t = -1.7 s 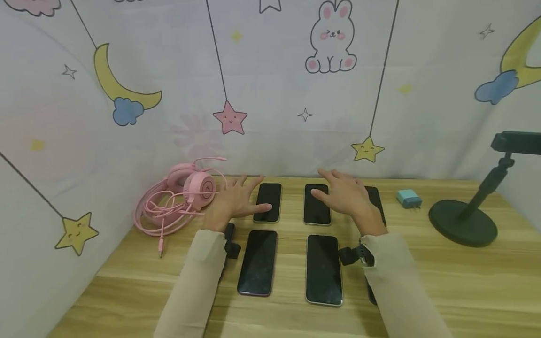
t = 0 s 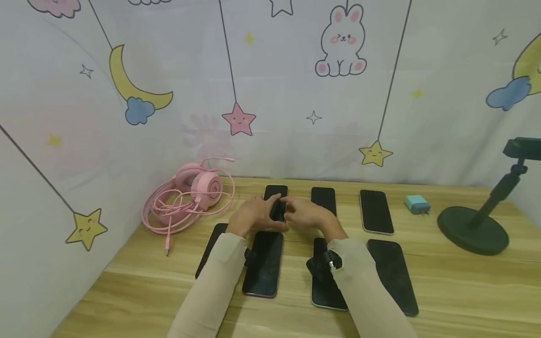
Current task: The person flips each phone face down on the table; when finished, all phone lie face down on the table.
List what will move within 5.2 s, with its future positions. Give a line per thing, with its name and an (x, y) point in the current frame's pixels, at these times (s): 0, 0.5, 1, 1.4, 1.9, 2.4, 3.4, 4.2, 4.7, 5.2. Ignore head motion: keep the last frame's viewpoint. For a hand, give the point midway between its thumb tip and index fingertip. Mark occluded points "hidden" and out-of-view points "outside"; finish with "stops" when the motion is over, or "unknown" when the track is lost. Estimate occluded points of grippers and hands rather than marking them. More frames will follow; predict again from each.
left hand: (279, 210) (279, 208) (275, 206) (273, 202) (272, 201) (278, 199) (265, 200) (258, 207) (261, 211) (261, 211)

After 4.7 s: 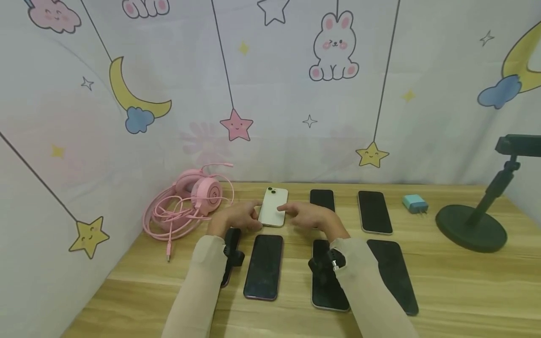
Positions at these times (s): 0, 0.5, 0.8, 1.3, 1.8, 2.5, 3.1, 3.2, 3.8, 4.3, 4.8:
left hand: (260, 214) (260, 214) (261, 216) (260, 216) (267, 215) (290, 214) (301, 216) (303, 217) (311, 214) (314, 210) (320, 210)
right hand: (281, 215) (282, 213) (282, 213) (282, 213) (285, 211) (314, 207) (324, 205) (324, 205) (329, 202) stops

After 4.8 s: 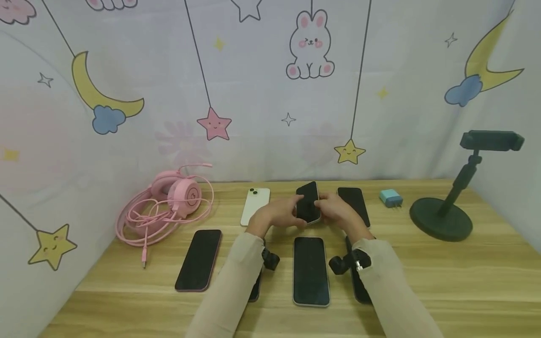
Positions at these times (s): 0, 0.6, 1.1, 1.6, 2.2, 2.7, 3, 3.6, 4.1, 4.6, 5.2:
pale lavender phone: (309, 202) (305, 200) (303, 202) (297, 201) (296, 201) (300, 203) (301, 204) stops
left hand: (300, 208) (304, 199) (302, 197) (296, 196) (291, 197) (288, 202) (288, 204) (290, 210) (286, 223) (288, 222) (299, 214)
right hand: (310, 199) (305, 195) (303, 194) (297, 197) (301, 197) (302, 198) (305, 199) (309, 203) (309, 202) (309, 203) (313, 203)

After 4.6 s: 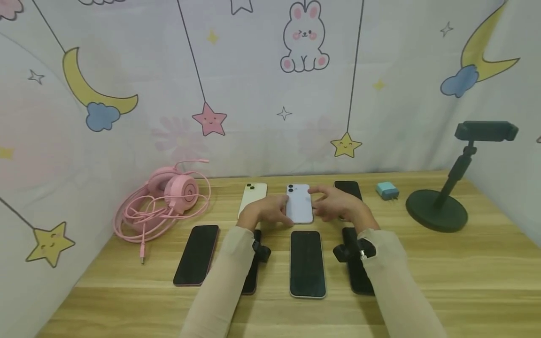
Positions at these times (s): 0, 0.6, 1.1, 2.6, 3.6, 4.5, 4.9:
left hand: (285, 217) (296, 209) (306, 211) (331, 209) (338, 207) stops
right hand: (306, 197) (310, 197) (311, 198) (338, 191) (350, 191) stops

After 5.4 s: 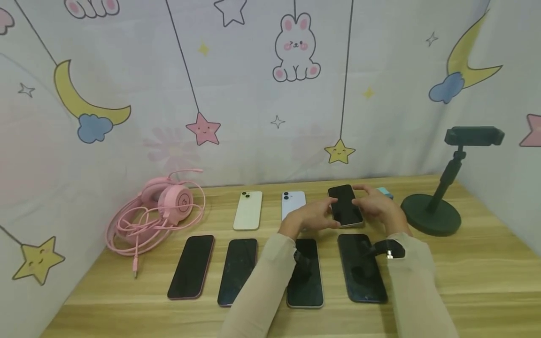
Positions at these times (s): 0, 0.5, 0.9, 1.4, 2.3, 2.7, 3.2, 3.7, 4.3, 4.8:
left hand: (333, 211) (334, 209) (338, 206) (339, 197) (332, 204) (332, 209) (331, 215) stops
right hand: (346, 193) (346, 188) (343, 188) (336, 189) (334, 201) (337, 202) (339, 203) stops

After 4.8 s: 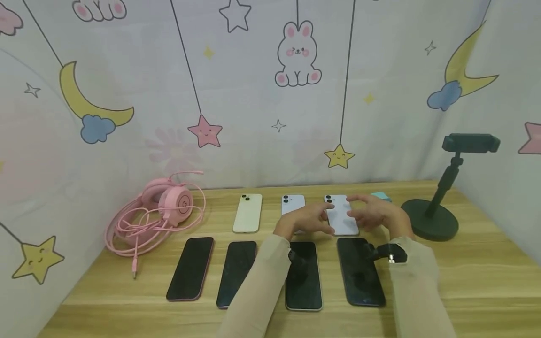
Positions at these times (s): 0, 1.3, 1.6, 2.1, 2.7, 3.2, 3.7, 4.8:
left hand: (330, 218) (308, 204) (293, 205) (264, 209) (231, 221) (210, 230) (195, 237) (186, 250)
right hand: (341, 206) (317, 196) (302, 198) (278, 204) (248, 217) (224, 227) (210, 236) (203, 247)

